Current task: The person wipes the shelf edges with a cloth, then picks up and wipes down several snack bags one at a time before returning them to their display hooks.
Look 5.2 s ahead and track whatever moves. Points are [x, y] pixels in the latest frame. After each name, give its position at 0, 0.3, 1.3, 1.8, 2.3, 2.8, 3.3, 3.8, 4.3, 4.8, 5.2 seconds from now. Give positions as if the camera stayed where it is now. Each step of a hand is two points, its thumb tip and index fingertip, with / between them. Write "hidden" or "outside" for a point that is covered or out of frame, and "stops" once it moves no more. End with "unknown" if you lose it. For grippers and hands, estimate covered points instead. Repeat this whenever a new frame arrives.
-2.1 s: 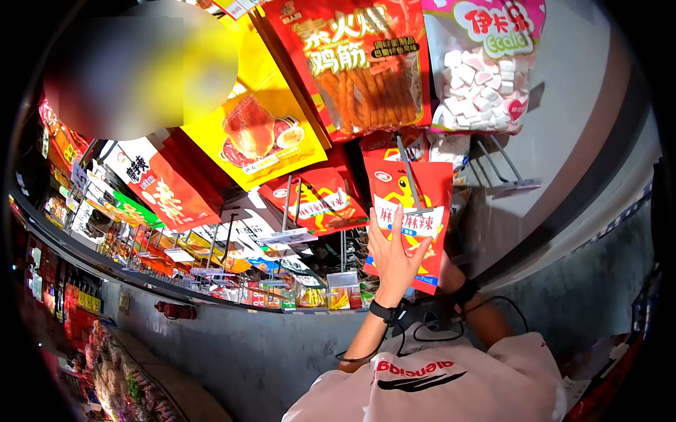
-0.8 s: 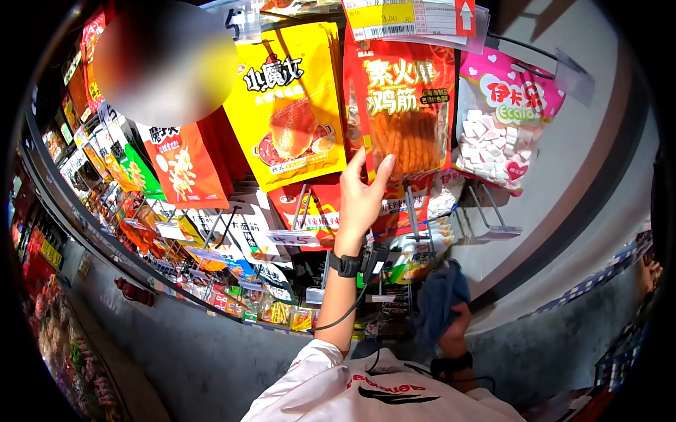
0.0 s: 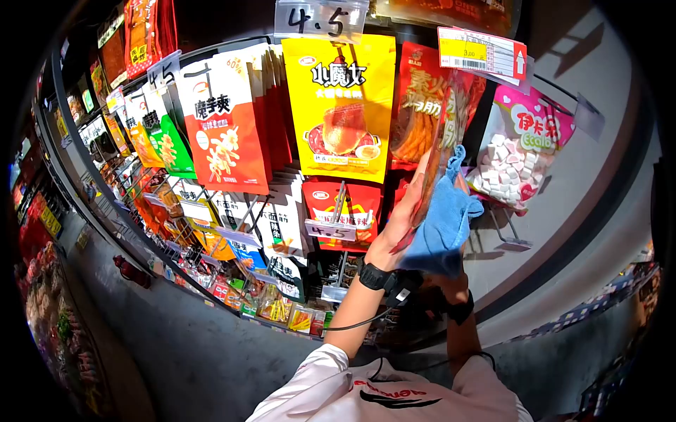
blue cleaning cloth: [444, 219] [442, 182] [440, 200] [449, 143] [452, 169] [474, 198] [502, 198] [485, 149] [488, 141] [489, 230] [510, 259]
red bag of orange spicy sticks: [444, 142] [448, 115] [441, 134] [434, 157] [443, 139] [453, 165] [456, 149] [455, 160] [454, 165] [462, 139] [447, 112]
left hand: [417, 173]/[432, 148] [412, 212]/[422, 181] [414, 203]/[441, 184] [414, 194]/[442, 176] [411, 208]/[431, 183] [463, 272]/[412, 188] [426, 190]/[387, 156] [476, 184]/[456, 118] [453, 182]/[452, 139] [489, 175]/[503, 139] [463, 163]/[452, 133]
right hand: [425, 272]/[434, 235] [423, 191]/[436, 149] [434, 217]/[448, 188] [467, 165]/[460, 134] [477, 162]/[489, 148] [491, 186]/[482, 166] [497, 186]/[487, 168] [469, 154]/[478, 124] [466, 151]/[467, 129] [486, 213]/[478, 191] [533, 245]/[498, 232]

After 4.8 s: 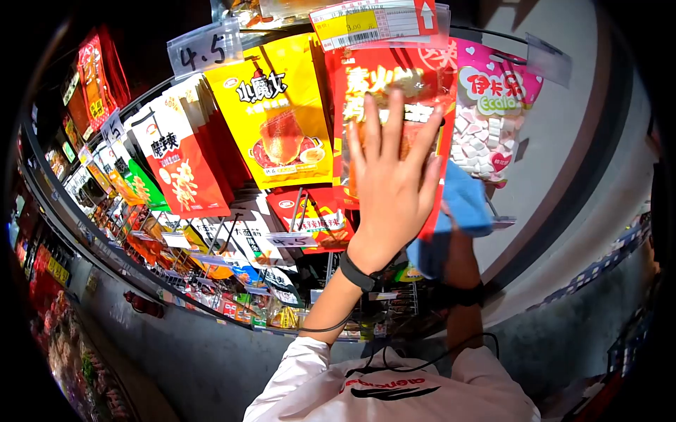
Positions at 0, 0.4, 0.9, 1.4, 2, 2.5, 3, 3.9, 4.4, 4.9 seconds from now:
blue cleaning cloth: [456, 213] [486, 240] [448, 241] [422, 184] [259, 139] [257, 167] [362, 168] [258, 211] [274, 211] [315, 195]
red bag of orange spicy sticks: [396, 121] [378, 94] [373, 99] stops
yellow snack bag with hotpot picture: [275, 114] [275, 114] [274, 124] [255, 155] [247, 157] [243, 149] [255, 152] [211, 154] [219, 161] [241, 156]
left hand: [433, 155]/[439, 110] [402, 148]/[382, 118] [266, 158]/[231, 142] [234, 183]/[243, 158] [226, 188]/[234, 159] [234, 191]/[241, 161] [228, 180]/[226, 174] [199, 192]/[233, 161] [212, 191]/[240, 158] [278, 182]/[246, 134]
right hand: [447, 195]/[439, 171] [512, 220]/[468, 213] [464, 227]/[444, 215] [401, 213]/[402, 191] [276, 160]/[251, 133] [276, 184]/[254, 168] [338, 149]/[312, 143] [249, 227]/[239, 182] [260, 221]/[257, 178] [292, 200]/[289, 179]

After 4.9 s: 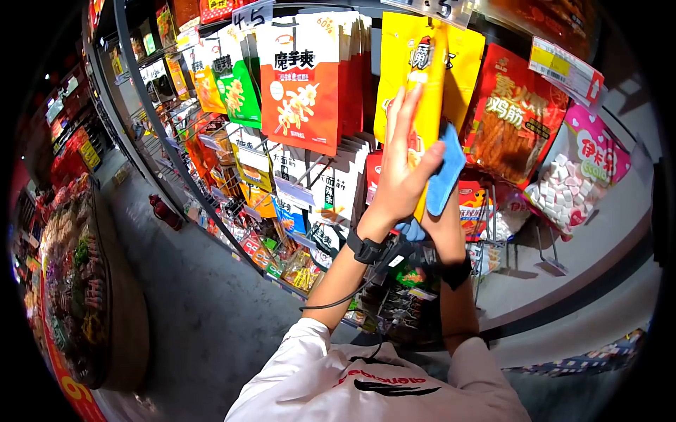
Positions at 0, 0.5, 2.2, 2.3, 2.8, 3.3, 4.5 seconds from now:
blue cleaning cloth: [444, 174] [453, 273] [312, 82] [242, 116] [249, 92] [241, 182] [284, 249]
yellow snack bag with hotpot picture: [425, 105] [419, 86] [426, 87] stops
red and white konjac snack bag: [299, 82] [299, 82] [269, 103] [274, 83] [265, 103] [261, 134] [243, 208]
left hand: [444, 146]/[417, 89] [442, 136]/[433, 95] [236, 108]/[255, 95] [235, 105]/[258, 92] [237, 111]/[261, 99] [237, 167]/[251, 139] [221, 281]/[261, 256]
right hand: [421, 169]/[424, 148] [463, 255]/[449, 243] [301, 91]/[321, 84] [260, 129]/[260, 105] [259, 101]/[259, 75] [250, 194]/[244, 175] [261, 280]/[274, 261]

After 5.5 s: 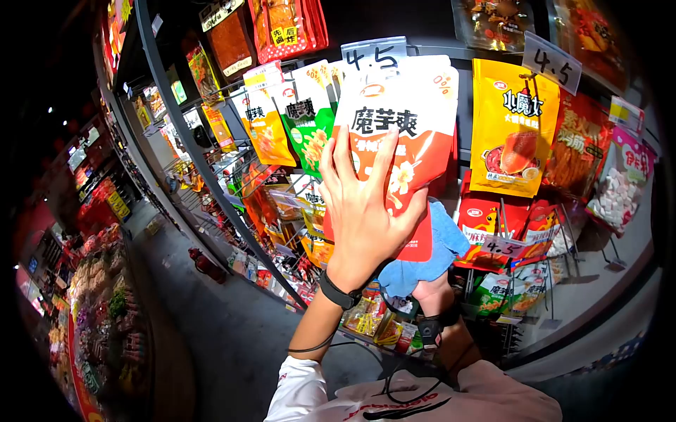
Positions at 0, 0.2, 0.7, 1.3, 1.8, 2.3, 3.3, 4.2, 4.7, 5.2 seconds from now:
blue cleaning cloth: [431, 250] [438, 243] [498, 250] [507, 245] [504, 250] [490, 257] [354, 238] [282, 175] [290, 173] [310, 164]
red and white konjac snack bag: [391, 156] [388, 149] [401, 136] [384, 132] [391, 137] [409, 127] stops
green and white konjac snack bag: [311, 124] [311, 124] [311, 124] [311, 124] [311, 124] [311, 124] [306, 147] [292, 126] [289, 134] [309, 141]
left hand: [416, 191]/[401, 133] [419, 172]/[399, 119] [420, 172]/[413, 129] [403, 165]/[394, 120] [410, 169]/[399, 123] [403, 153]/[384, 119] [271, 144]/[274, 138] [255, 143]/[285, 133] [252, 145]/[275, 134] [262, 150]/[275, 125]
right hand: [432, 217]/[409, 196] [442, 213]/[410, 197] [500, 236]/[466, 231] [508, 227]/[480, 228] [490, 244]/[482, 247] [489, 230]/[491, 224] [340, 225]/[343, 220] [272, 174]/[278, 156] [283, 181]/[292, 146] [298, 156]/[312, 134]

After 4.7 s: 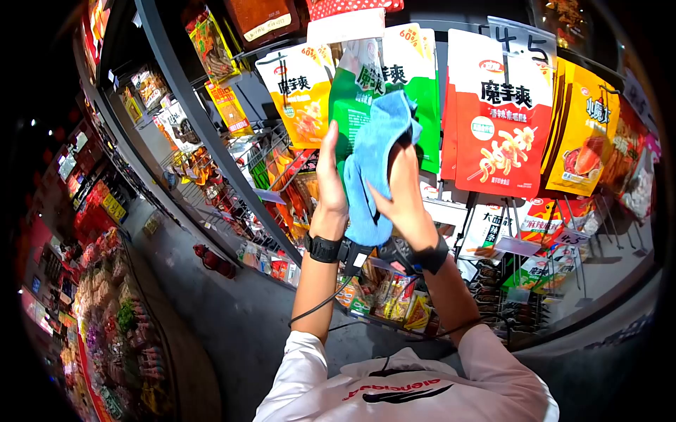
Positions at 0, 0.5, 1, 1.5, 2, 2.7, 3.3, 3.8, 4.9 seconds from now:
blue cleaning cloth: [377, 164] [396, 151] [470, 205] [391, 100] [375, 113] [387, 117] [404, 185] [404, 297] [322, 215]
green and white konjac snack bag: [357, 111] [374, 122] [382, 105] [371, 115] [382, 109] [372, 116] [382, 121] stops
clear dark-edged pack of orange strips: [317, 188] [317, 188] [317, 188] [317, 188] [317, 188] [317, 188] [317, 188] [319, 185] [305, 223]
left hand: [326, 125]/[351, 111] [366, 132]/[368, 97] [409, 150]/[401, 119] [362, 123]/[364, 109] [391, 139]/[368, 110] [370, 127]/[363, 113] [317, 182]/[317, 174] [317, 201]/[297, 192] [299, 216]/[314, 212]
right hand: [363, 174]/[381, 128] [381, 140]/[394, 113] [485, 161]/[456, 151] [386, 76]/[398, 70] [379, 78]/[380, 76] [383, 115]/[387, 99] [391, 181]/[392, 155] [399, 297]/[397, 280] [321, 214]/[324, 201]

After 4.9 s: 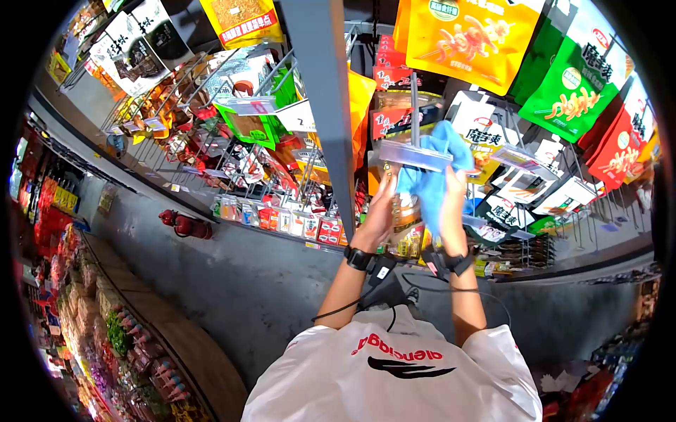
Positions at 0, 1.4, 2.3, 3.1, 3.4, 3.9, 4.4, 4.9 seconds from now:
blue cleaning cloth: [435, 174] [415, 175] [446, 206] [413, 198] [421, 210] [424, 198] [458, 190] [428, 198]
clear dark-edged pack of orange strips: [401, 185] [396, 192] [407, 203] [393, 191] [396, 184] [397, 184] [423, 182] [406, 172]
left hand: [385, 172]/[394, 162] [379, 182]/[398, 175] [380, 186]/[383, 175] [379, 190]/[388, 172] [381, 188]/[394, 175] [383, 177]/[391, 165] [392, 177]/[396, 163] [391, 181]/[389, 169]
right hand: [433, 171]/[434, 152] [422, 185]/[423, 163] [426, 197]/[419, 188] [396, 208]/[406, 192] [407, 212]/[419, 185] [417, 203]/[421, 181] [468, 170]/[456, 167] [430, 188]/[424, 182]

